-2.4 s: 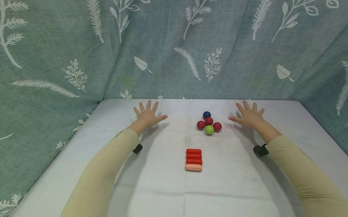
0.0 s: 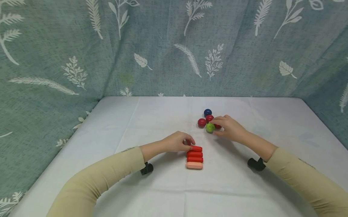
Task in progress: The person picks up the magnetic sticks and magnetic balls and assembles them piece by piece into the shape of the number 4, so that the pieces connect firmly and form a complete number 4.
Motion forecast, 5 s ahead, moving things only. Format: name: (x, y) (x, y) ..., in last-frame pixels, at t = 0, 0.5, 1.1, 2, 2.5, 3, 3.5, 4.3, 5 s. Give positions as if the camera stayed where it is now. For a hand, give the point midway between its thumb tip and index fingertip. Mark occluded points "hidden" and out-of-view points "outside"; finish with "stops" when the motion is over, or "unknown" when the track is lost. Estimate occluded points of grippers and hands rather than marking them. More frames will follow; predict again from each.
green magnetic ball: (210, 128) (210, 127) (209, 131) (208, 138) (207, 138) (208, 137) (210, 137) (214, 138) (214, 138)
red magnetic stick: (195, 148) (193, 143) (192, 140) (194, 137) (196, 137) (196, 137) (198, 137) (202, 137) (202, 137)
dark red magnetic ball: (202, 122) (202, 122) (202, 122) (202, 122) (202, 122) (202, 122) (202, 122) (202, 121) (194, 122)
left hand: (186, 147) (184, 143) (183, 141) (185, 138) (187, 138) (187, 135) (188, 122) (198, 121) (191, 121)
right hand: (205, 129) (203, 129) (201, 133) (199, 138) (199, 138) (199, 138) (201, 137) (205, 138) (205, 138)

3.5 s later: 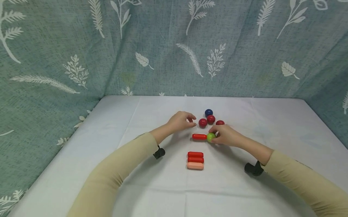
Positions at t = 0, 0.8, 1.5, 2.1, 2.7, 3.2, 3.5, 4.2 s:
green magnetic ball: (211, 137) (215, 138) (215, 138) (215, 137) (213, 137) (212, 135) (206, 131) (195, 124)
red magnetic stick: (200, 137) (203, 137) (203, 137) (203, 136) (201, 136) (200, 136) (196, 135) (191, 131)
dark red magnetic ball: (203, 123) (203, 121) (195, 122) (189, 133) (190, 134) (188, 136) (185, 139) (187, 141)
left hand: (189, 122) (200, 121) (192, 121) (186, 132) (186, 134) (183, 136) (179, 139) (182, 142)
right hand: (203, 138) (206, 138) (207, 138) (206, 138) (205, 138) (204, 136) (199, 132) (190, 123)

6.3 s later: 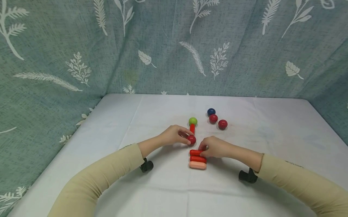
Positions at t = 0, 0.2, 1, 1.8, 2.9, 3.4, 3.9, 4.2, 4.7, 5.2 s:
red magnetic stick: (197, 153) (198, 152) (207, 141) stops
dark red magnetic ball: (222, 124) (222, 124) (222, 124) (222, 124) (223, 124) (222, 124) (221, 130) (218, 137) (218, 140) (216, 141)
right hand: (193, 154) (194, 153) (202, 143) (199, 141) (215, 122) (215, 123) (213, 129) (210, 135) (210, 140) (209, 141)

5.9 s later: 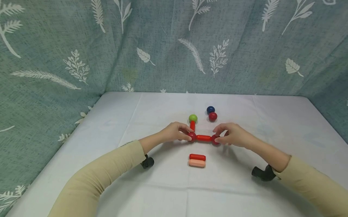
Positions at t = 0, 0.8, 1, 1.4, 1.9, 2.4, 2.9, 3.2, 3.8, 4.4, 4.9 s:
red magnetic stick: (197, 157) (197, 157) (197, 157) (203, 157) (212, 157) (213, 151) (220, 132) (221, 127) (217, 128) stops
left hand: (186, 136) (186, 136) (186, 136) (186, 136) (186, 136) (186, 135) (193, 133) (196, 135) (196, 138) (196, 138) (199, 139)
right hand: (208, 137) (192, 154) (192, 155) (198, 156) (205, 158) (205, 151) (213, 132) (214, 127) (211, 127) stops

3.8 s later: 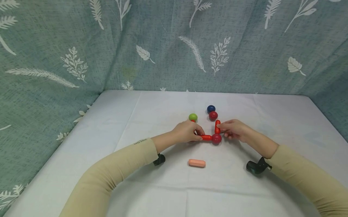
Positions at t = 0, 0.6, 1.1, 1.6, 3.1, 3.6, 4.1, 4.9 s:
right hand: (212, 127) (210, 128) (210, 128) (212, 125) (210, 116) stops

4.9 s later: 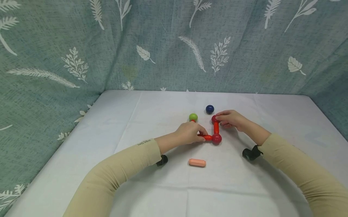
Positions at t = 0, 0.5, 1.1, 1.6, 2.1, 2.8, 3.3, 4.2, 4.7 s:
peach magnetic stick: (197, 163) (197, 163) (197, 163) (197, 163) (204, 160) (220, 153) (219, 152) stops
right hand: (210, 117) (213, 121) (195, 162) (192, 164) (198, 160) (212, 156) (211, 154) (211, 153) (220, 129)

